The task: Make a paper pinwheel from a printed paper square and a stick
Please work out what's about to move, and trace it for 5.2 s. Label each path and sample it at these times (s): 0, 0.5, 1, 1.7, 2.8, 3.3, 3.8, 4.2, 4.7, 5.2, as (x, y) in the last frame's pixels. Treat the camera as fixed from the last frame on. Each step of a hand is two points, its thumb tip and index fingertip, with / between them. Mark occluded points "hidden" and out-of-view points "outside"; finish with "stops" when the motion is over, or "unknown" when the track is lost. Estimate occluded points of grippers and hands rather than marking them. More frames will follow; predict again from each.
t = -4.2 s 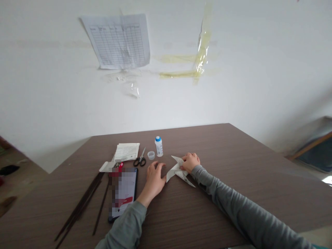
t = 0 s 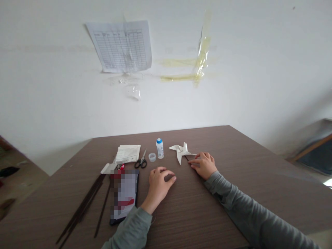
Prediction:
white paper pinwheel on a stick: (184, 153) (194, 148) (204, 146) (214, 145) stops
left hand: (172, 177)/(174, 176) (172, 182)/(175, 176) (172, 183)/(174, 176) (172, 183)/(174, 176) (172, 182)/(176, 173) (171, 181)/(174, 173) (132, 159)/(135, 157) (135, 158)/(137, 161) (133, 156)/(135, 159) (132, 155)/(133, 156)
right hand: (192, 166)/(188, 164) (203, 159)/(199, 158) (215, 155)/(213, 155) (224, 154)/(218, 156) (184, 174)/(177, 166) stops

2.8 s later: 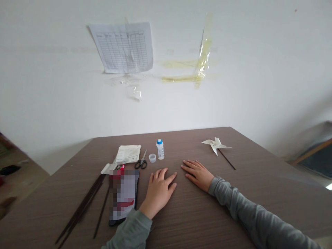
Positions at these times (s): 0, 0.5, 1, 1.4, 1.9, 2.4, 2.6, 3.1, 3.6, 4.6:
printed paper square: (129, 154) (129, 154) (129, 154) (130, 150) (131, 150) (131, 151) (131, 152) (132, 150) (145, 161) (149, 166)
left hand: (172, 184)/(177, 175) (172, 183)/(175, 175) (133, 160)/(136, 157) (136, 159)/(137, 162) (134, 157)/(135, 160) (133, 155)/(134, 157) (131, 155)/(133, 155) (133, 151)/(136, 155) (148, 165)/(155, 167) (163, 179)/(165, 172)

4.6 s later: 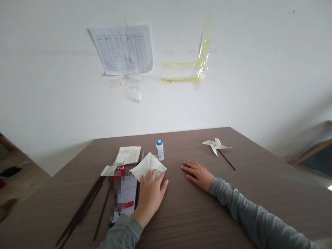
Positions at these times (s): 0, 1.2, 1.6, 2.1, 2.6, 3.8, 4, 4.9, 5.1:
printed paper square: (149, 167) (170, 172) (178, 178) stops
left hand: (162, 180)/(164, 173) (172, 188)/(176, 179) (168, 186)/(172, 177) (169, 187)/(171, 173) (167, 187)/(163, 171) (165, 186)/(163, 172) (164, 185)/(161, 171) (171, 192)/(170, 179) (170, 188)/(169, 179)
right hand: (183, 177)/(178, 169) (184, 182)/(177, 177) (183, 176)/(183, 178) (180, 187)/(173, 172) (182, 183)/(182, 165) (181, 185)/(180, 165) (181, 186)/(182, 164) (186, 202)/(177, 177) (186, 197)/(178, 178)

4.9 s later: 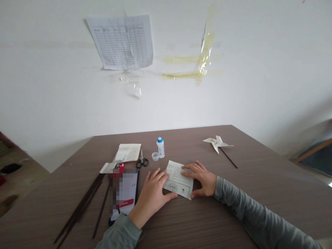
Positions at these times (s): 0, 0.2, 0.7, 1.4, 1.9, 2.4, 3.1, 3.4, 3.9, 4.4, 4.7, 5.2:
left hand: (173, 190)/(171, 176) (171, 186)/(170, 177) (166, 178)/(167, 181) (165, 179)/(173, 176) (168, 179)/(174, 178) stops
right hand: (188, 201)/(178, 175) (187, 195)/(179, 176) (187, 172)/(186, 176) (187, 173)/(183, 175) (187, 174)/(183, 173) stops

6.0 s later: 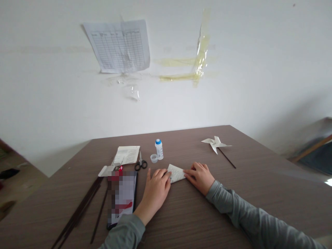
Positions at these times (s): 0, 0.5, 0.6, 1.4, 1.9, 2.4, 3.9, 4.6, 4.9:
left hand: (165, 178)/(172, 174) (170, 178)/(172, 178) (170, 177)/(172, 178) (170, 177)/(174, 174) (174, 178)/(175, 176) stops
right hand: (186, 173)/(182, 172) (186, 174)/(182, 172) (187, 174)/(183, 171) (188, 174)/(188, 169) (185, 176)/(188, 168) (192, 173)/(191, 166) (183, 175)/(180, 169) stops

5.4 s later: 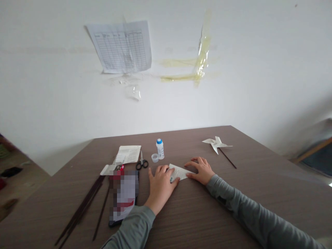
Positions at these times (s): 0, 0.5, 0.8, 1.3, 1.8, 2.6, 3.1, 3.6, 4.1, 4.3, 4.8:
left hand: (175, 178)/(176, 172) (175, 178)/(176, 172) (175, 179)/(177, 172) (176, 179)/(177, 172) (175, 180)/(176, 172) (175, 179)/(176, 174) (174, 179)/(176, 172) (168, 181)/(171, 173) (161, 185)/(167, 176) (159, 185)/(166, 177) (156, 187)/(162, 175)
right hand: (186, 175)/(183, 167) (195, 173)/(188, 164) (186, 173)/(181, 166) (180, 179)/(176, 168) (191, 177)/(184, 166) (183, 177)/(177, 167) stops

